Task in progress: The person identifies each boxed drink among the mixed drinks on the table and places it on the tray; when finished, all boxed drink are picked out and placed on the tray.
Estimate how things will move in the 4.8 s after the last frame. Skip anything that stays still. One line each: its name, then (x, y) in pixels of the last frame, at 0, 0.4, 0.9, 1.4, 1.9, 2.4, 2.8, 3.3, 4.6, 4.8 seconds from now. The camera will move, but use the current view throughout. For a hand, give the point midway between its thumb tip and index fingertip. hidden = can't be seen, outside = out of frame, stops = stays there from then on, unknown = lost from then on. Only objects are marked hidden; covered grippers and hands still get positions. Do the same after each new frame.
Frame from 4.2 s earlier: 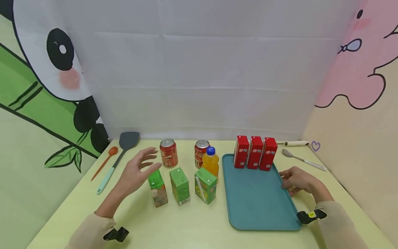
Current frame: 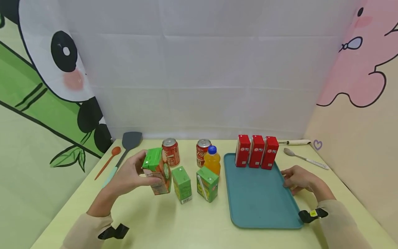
green and orange juice box: (157, 172) (187, 193) (219, 190) (246, 184) (265, 184) (278, 181) (279, 178) (276, 176) (274, 168) (274, 169)
left hand: (154, 168) (185, 187) (217, 186) (243, 178) (263, 181) (273, 178) (273, 174) (267, 185) (263, 172) (263, 176)

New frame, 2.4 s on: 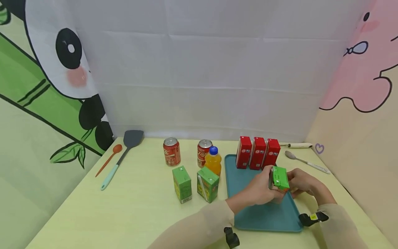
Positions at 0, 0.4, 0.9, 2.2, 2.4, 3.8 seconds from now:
green and orange juice box: (279, 183) (279, 180) (277, 178) (275, 171) stops
left hand: (274, 180) (274, 177) (268, 187) (263, 174) (264, 178) (270, 201)

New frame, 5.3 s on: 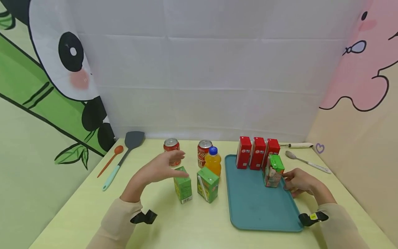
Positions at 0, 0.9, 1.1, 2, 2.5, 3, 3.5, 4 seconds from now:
left hand: (181, 163) (180, 177) (179, 177) (178, 179) (181, 177) (179, 177) (177, 177) (174, 178)

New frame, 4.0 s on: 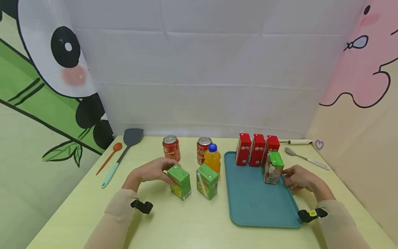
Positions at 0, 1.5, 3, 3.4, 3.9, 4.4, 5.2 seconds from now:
green chrysanthemum tea box: (179, 183) (203, 176) (257, 179) (256, 180) (259, 175) (259, 175) (258, 168)
left hand: (173, 176) (194, 170) (248, 177) (249, 177) (252, 171) (251, 171) (251, 163)

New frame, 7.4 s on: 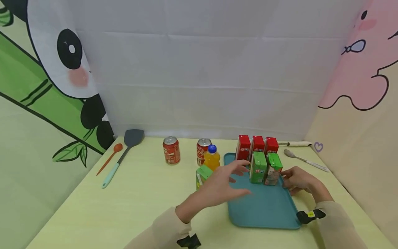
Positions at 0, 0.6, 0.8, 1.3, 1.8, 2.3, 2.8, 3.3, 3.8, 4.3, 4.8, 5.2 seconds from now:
green drink box with straw: (203, 176) (203, 176) (203, 176) (206, 182) (206, 182) (206, 183) (206, 184) (212, 186) (219, 184) (227, 178) (237, 171) (243, 168)
left hand: (243, 176) (200, 167) (199, 172) (202, 177) (202, 179) (203, 181) (202, 182) (208, 184) (216, 181) (222, 174) (232, 167) (237, 163)

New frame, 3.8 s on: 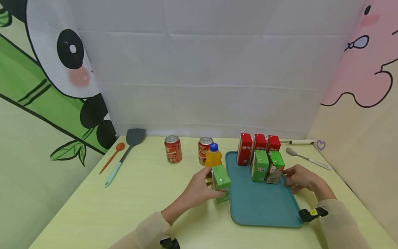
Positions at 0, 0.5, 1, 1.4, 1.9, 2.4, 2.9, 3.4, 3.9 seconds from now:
green drink box with straw: (221, 183) (229, 176) (239, 170) (245, 166) stops
left hand: (217, 180) (223, 172) (234, 166) (239, 162) (240, 161) stops

